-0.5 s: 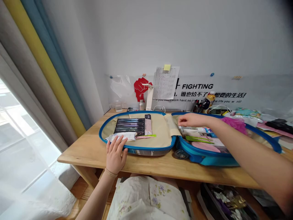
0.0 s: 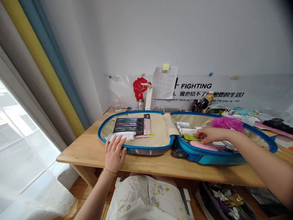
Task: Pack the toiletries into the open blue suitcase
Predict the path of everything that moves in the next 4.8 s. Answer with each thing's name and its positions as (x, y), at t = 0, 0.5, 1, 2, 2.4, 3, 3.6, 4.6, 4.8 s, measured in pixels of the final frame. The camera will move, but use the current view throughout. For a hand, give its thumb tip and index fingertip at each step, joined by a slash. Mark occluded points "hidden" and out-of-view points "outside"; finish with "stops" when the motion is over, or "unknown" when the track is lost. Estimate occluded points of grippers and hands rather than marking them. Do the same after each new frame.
flat lime green packet: (192, 138) (192, 137) (164, 123) (140, 137) (142, 135) stops
slim green toothbrush: hidden hidden (193, 137) (193, 137) (193, 137) (193, 137) (163, 128) (140, 141) (143, 140)
right hand: (202, 143)/(197, 139) (200, 140)/(198, 140) (168, 127)/(165, 123) (147, 138)/(141, 139) (169, 118)/(165, 118) (200, 139)/(194, 137) (172, 127)/(165, 127) (149, 138)/(139, 137) (157, 125)/(150, 123)

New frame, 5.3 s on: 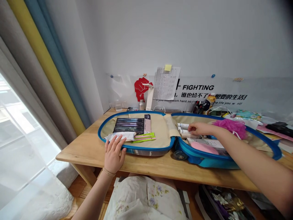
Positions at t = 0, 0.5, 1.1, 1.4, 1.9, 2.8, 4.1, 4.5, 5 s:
white squeeze tube: (186, 132) (186, 132) (187, 131) (184, 118) (142, 134) stops
small clear and white tube: (184, 128) (184, 128) (184, 128) (184, 128) (183, 128) (182, 128) (140, 137) stops
right hand: (192, 132)/(189, 132) (188, 131)/(188, 133) (191, 129)/(188, 130) (187, 117)/(183, 118) (145, 133)/(142, 133) (184, 132)/(182, 130) (155, 119)/(154, 120) (187, 128)/(184, 125) (186, 123)/(185, 121)

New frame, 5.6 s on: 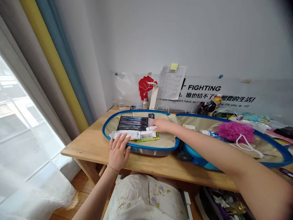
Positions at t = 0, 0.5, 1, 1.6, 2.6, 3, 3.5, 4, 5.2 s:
cream-colored tube: hidden hidden (190, 136) (184, 114) (130, 127) stops
red, white and blue toothpaste tube: (211, 133) (211, 133) (211, 133) (211, 133) (211, 133) (211, 133) (211, 133) (210, 133) (132, 123)
right hand: (155, 130)/(153, 128) (157, 124)/(154, 124) (197, 136)/(194, 135) (186, 118)/(185, 119) (134, 127)/(132, 124) (137, 128)/(132, 125) (193, 122)/(192, 123) (202, 131)/(203, 131) (128, 124)/(128, 120)

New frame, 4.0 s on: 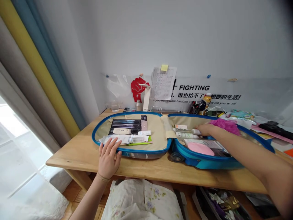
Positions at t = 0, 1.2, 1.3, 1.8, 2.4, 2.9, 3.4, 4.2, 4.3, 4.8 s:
red, white and blue toothpaste tube: (200, 132) (123, 126) (123, 126) (129, 126) stops
magenta bath pouf: (226, 126) (226, 126) (226, 126) (226, 126) (200, 115) (95, 121) (98, 129) (104, 127) stops
right hand: (193, 130)/(194, 130) (119, 128)/(119, 124) (120, 128)/(119, 124) (172, 108)/(174, 109) (191, 111)/(192, 105) (105, 122)/(102, 116) (104, 121)/(101, 119) (183, 132)/(184, 132) (182, 134)/(183, 133) (188, 139)/(186, 135)

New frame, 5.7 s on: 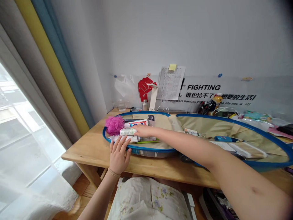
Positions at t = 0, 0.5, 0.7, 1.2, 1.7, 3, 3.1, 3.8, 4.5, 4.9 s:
long white box: (223, 146) (223, 146) (223, 146) (215, 144) hidden (130, 116) stops
small labeled bottle with white cap: (191, 133) (191, 133) (191, 133) (191, 133) hidden hidden hidden hidden (149, 119) (130, 127)
pink sponge in clear wrapper: (211, 150) (211, 150) (211, 150) (211, 150) hidden hidden hidden (199, 144) stops
right hand: (133, 135)/(130, 132) (183, 122)/(179, 121) (222, 140)/(211, 137) (230, 152)/(210, 144) unknown

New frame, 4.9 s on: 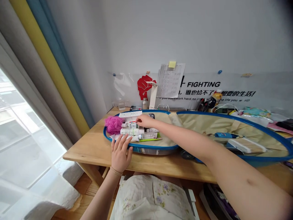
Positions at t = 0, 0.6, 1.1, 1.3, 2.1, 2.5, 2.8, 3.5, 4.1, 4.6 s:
black cylindrical bottle: hidden (219, 145) (218, 147) (215, 144) (136, 137) (132, 136) (134, 137) (136, 140) stops
pink sponge in clear wrapper: (202, 140) (202, 140) (202, 140) (202, 140) (202, 140) (202, 140) (202, 140) (177, 125) (161, 115) (131, 121)
left hand: (130, 146)/(132, 137) (130, 146)/(132, 137) (130, 147)/(132, 137) (130, 147)/(132, 137) (131, 146)/(127, 134) (128, 141)/(129, 132) (127, 138)/(128, 132) (126, 140)/(128, 134) stops
right hand: (138, 124)/(136, 124) (202, 135)/(194, 132) (232, 157)/(221, 153) (234, 149)/(222, 145) (141, 142)/(139, 131) (134, 138)/(131, 132) (141, 136)/(137, 132) unknown

